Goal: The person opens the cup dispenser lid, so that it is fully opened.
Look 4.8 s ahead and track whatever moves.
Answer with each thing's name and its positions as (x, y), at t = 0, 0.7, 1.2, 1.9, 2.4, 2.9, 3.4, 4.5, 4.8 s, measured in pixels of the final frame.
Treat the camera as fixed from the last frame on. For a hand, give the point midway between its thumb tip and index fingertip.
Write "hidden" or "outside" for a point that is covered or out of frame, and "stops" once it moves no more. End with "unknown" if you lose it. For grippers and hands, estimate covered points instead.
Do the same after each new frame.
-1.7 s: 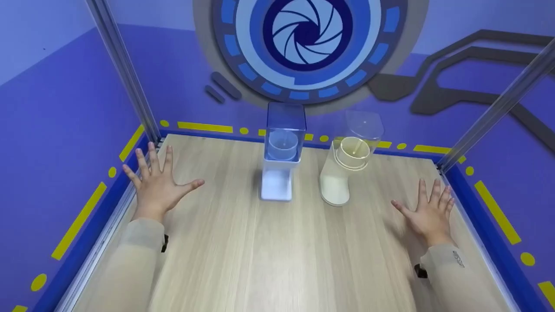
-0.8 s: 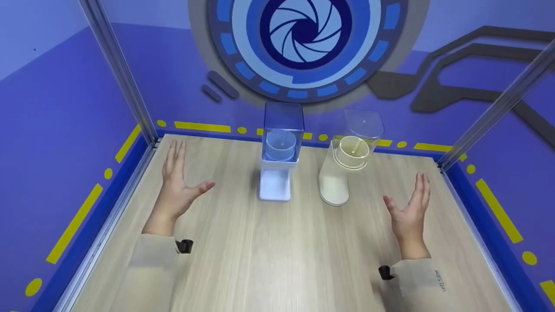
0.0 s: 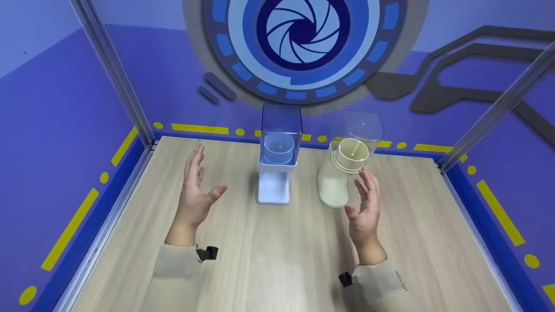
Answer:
light blue cup dispenser base: (276, 172) (276, 172) (276, 172) (276, 172) (277, 174) (277, 179) (278, 186) stops
blue translucent dispenser lid: (281, 133) (281, 133) (281, 133) (281, 133) (280, 137) (280, 142) (280, 150) stops
left hand: (219, 167) (246, 165) (258, 160) (265, 157) (266, 163) (268, 171) (272, 181) (258, 165) (257, 168)
right hand: (356, 189) (314, 169) (300, 164) (295, 161) (295, 165) (297, 169) (298, 173) (287, 170) (286, 172)

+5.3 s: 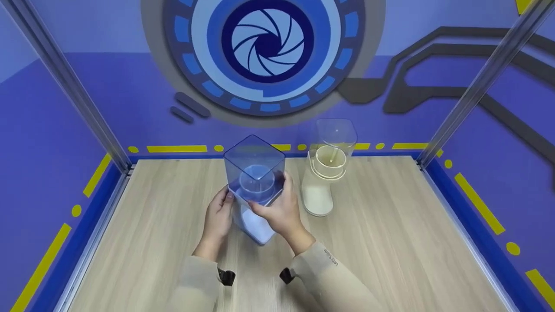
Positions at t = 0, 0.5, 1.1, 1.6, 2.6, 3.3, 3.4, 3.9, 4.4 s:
light blue cup dispenser base: (255, 206) (255, 210) (255, 214) (255, 216) (255, 222) stops
blue translucent dispenser lid: (255, 168) (254, 173) (252, 177) (251, 180) (251, 189) stops
left hand: (235, 190) (234, 198) (233, 206) (233, 212) (238, 223) (250, 208) stops
right hand: (266, 189) (268, 192) (268, 196) (267, 198) (266, 200) (267, 199) (268, 197) (263, 183) (265, 183)

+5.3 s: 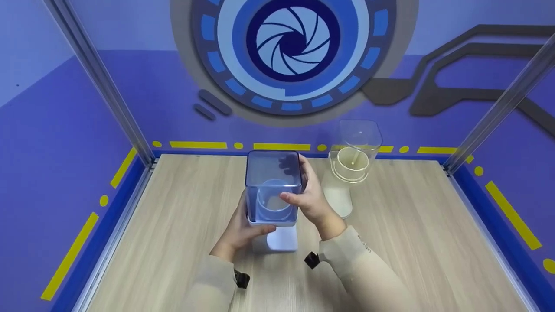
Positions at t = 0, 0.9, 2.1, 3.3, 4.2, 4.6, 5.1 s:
blue translucent dispenser lid: (274, 184) (280, 159) (277, 149) (268, 167) (270, 171) (271, 173) (274, 174)
left hand: (267, 206) (266, 208) (267, 216) (257, 215) (264, 223) (262, 220) (260, 217)
right hand: (287, 176) (294, 152) (293, 142) (285, 165) (286, 169) (286, 172) (289, 175)

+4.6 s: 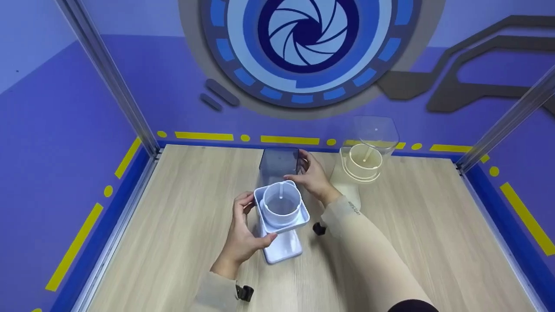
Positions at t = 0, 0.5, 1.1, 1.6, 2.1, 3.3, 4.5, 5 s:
cream cup dispenser base: (355, 179) (355, 179) (355, 179) (355, 179) (355, 179) (358, 182) (362, 196) (368, 204)
clear dispenser lid: (372, 146) (372, 146) (372, 146) (372, 146) (372, 146) (371, 146) (375, 157) (381, 168)
left hand: (270, 217) (268, 214) (267, 212) (268, 210) (301, 219) (347, 169) (358, 181) (358, 189)
right hand: (294, 167) (297, 170) (298, 173) (315, 172) (344, 186) (377, 158) (376, 174) (382, 188)

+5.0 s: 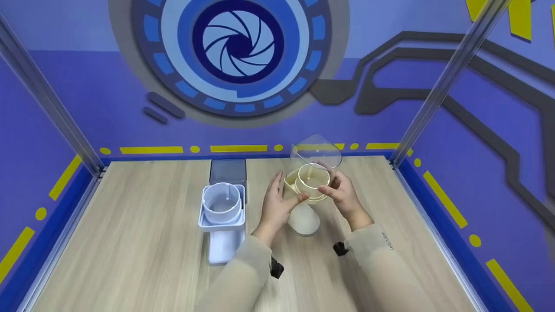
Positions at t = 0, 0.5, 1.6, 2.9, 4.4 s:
cream cup dispenser base: (308, 198) (307, 200) (307, 209) (305, 218) (307, 219)
clear dispenser lid: (316, 164) (315, 167) (318, 176) (315, 186) (320, 174)
left hand: (298, 185) (304, 191) (298, 203) (301, 211) (304, 211)
right hand: (319, 182) (322, 174) (320, 177) (317, 187) (330, 172)

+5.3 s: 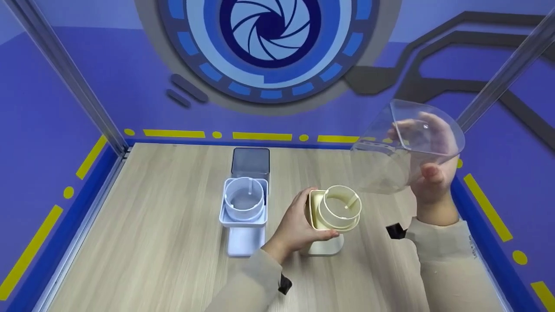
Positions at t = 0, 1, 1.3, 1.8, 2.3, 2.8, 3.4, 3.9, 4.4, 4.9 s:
clear dispenser lid: (406, 149) (403, 152) (398, 156) (396, 166) (392, 169) (386, 180) (386, 183) (387, 188) (385, 197) (381, 211)
left hand: (330, 212) (330, 213) (329, 213) (324, 211) (322, 207) (330, 212) (323, 206) (317, 202) (316, 197) (315, 195)
right hand: (421, 142) (415, 151) (410, 158) (405, 166) (401, 172) (393, 183) (391, 186) (392, 190) (391, 202) (387, 213)

